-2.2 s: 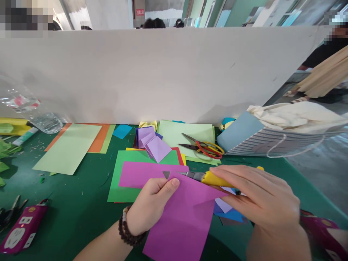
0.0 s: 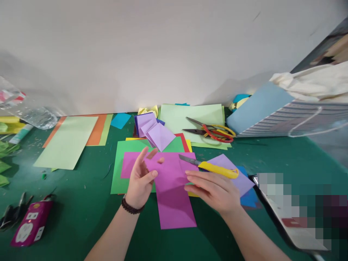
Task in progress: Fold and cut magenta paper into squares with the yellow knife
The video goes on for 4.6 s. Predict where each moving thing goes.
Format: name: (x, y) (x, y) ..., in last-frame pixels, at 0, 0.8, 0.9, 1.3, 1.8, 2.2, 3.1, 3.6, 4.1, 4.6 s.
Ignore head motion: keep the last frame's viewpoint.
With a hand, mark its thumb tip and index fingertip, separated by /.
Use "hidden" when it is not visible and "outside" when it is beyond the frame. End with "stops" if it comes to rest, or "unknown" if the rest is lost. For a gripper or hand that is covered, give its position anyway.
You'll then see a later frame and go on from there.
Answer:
yellow utility knife: (210, 167) (210, 168) (210, 167) (211, 168) (216, 171) (210, 168) (213, 168) (205, 166) (213, 165) (213, 165)
small creased magenta paper square: (172, 171) (169, 172) (169, 173) (171, 164) (173, 176) (170, 174) (161, 131) stops
magenta paper rectangle: (176, 203) (176, 203) (176, 203) (176, 203) (176, 203) (176, 203) (176, 203) (176, 201) (185, 202) (192, 237)
left hand: (159, 170)/(149, 149) (150, 165)/(146, 149) (150, 165)/(146, 149) (151, 165)/(153, 152) (161, 172)/(162, 167) (158, 165)/(159, 160) (166, 143)/(170, 144) (159, 173)/(160, 160) (157, 175)/(157, 162) (172, 244)/(170, 229)
right hand: (188, 183)/(186, 179) (183, 182)/(180, 175) (184, 181)/(180, 176) (190, 174)/(181, 169) (189, 173)/(186, 156) (179, 178)/(172, 170) (187, 168)/(181, 160) (202, 171)/(197, 162) (209, 241)/(200, 231) (223, 249)/(209, 241)

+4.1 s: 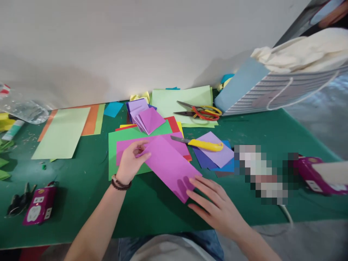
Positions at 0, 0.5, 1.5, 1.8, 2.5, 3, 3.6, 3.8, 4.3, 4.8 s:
magenta paper rectangle: (171, 167) (179, 197) (167, 181) (166, 180) stops
left hand: (150, 154)/(149, 143) (165, 206)/(162, 195) (172, 197)/(186, 189) (173, 198)/(182, 190) (171, 198)/(179, 190) (173, 197)/(179, 189) (171, 199)/(178, 190) (173, 199)/(179, 189) stops
right hand: (194, 200)/(186, 192) (206, 205)/(195, 201) (190, 184)/(187, 172) (196, 195)/(189, 184) (195, 204)/(187, 192) (203, 197)/(196, 187) (196, 198)/(188, 187) stops

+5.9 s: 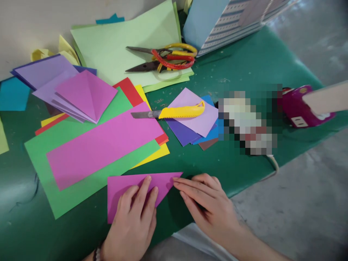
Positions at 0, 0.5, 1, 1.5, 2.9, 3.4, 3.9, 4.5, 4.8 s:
right hand: (184, 191)/(173, 184) (191, 193)/(179, 188) (189, 190)/(177, 183) (197, 181)/(185, 173) (187, 169)/(185, 170) (188, 166)/(188, 172) (181, 176)/(181, 176) (177, 178)/(179, 172) (176, 176)/(178, 171)

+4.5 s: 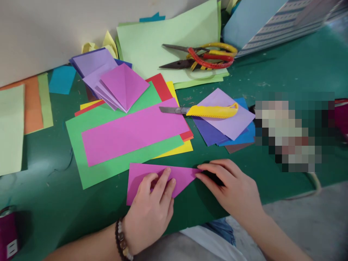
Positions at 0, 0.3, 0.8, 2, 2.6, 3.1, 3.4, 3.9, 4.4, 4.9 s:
left hand: (173, 197)/(174, 182) (173, 198)/(174, 182) (173, 197)/(175, 184) (167, 200)/(176, 183) (163, 197)/(175, 183) (170, 192)/(172, 175) (171, 192)/(172, 177) (158, 192)/(171, 176) (164, 192)/(172, 178) (170, 195)/(170, 178)
right hand: (198, 172)/(200, 168) (197, 171)/(200, 167) (203, 171)/(201, 173) (180, 198)/(177, 199) (165, 217)/(163, 221) (205, 170)/(202, 166) (191, 166)/(191, 168) (179, 189)/(179, 193) (171, 209)/(170, 212) (195, 159)/(195, 160)

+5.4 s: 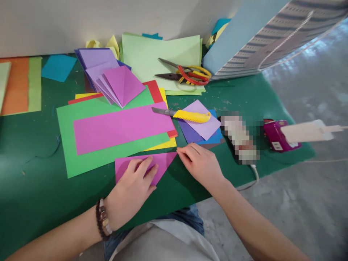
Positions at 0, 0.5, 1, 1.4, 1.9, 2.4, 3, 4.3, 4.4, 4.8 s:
magenta paper rectangle: (142, 163) (142, 163) (143, 164) (143, 164) (143, 163) (145, 176) (158, 187) (154, 174) stops
left hand: (155, 184)/(157, 168) (155, 183)/(158, 168) (144, 179)/(157, 168) (155, 183)/(157, 171) (153, 184)/(157, 173) (157, 206)/(163, 194) (155, 212)/(159, 206) (144, 187)/(143, 187) (144, 185)/(143, 186) (142, 180)/(147, 181)
right hand: (180, 151)/(181, 157) (171, 164)/(170, 168) (157, 192)/(153, 194) (187, 166)/(185, 157) (184, 150)/(182, 146) (188, 177)/(177, 174) (179, 203)/(168, 198) (169, 182)/(169, 180) (167, 180)/(170, 178) (166, 180)/(167, 161)

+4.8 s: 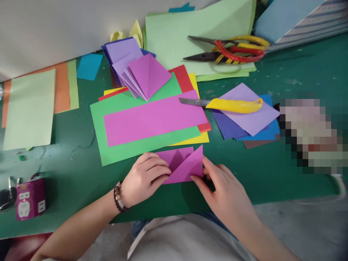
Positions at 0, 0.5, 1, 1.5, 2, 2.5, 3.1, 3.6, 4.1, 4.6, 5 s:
left hand: (168, 174)/(173, 175) (170, 179)/(180, 171) (169, 176)/(179, 168) (169, 174)/(179, 166) (166, 173)/(180, 167) (169, 172)/(179, 169) (175, 175)/(184, 166) (175, 176)/(186, 168) (176, 177)/(186, 170) (170, 172)/(186, 170) (173, 178)/(187, 170)
right hand: (195, 176)/(196, 156) (195, 174)/(196, 155) (196, 174)/(191, 161) (197, 172)/(190, 161) (198, 172)/(190, 163) (198, 173)/(189, 163) (199, 172)/(190, 164) (197, 176)/(193, 175) (185, 183)/(180, 183) (163, 188)/(160, 191) (205, 179)/(201, 175)

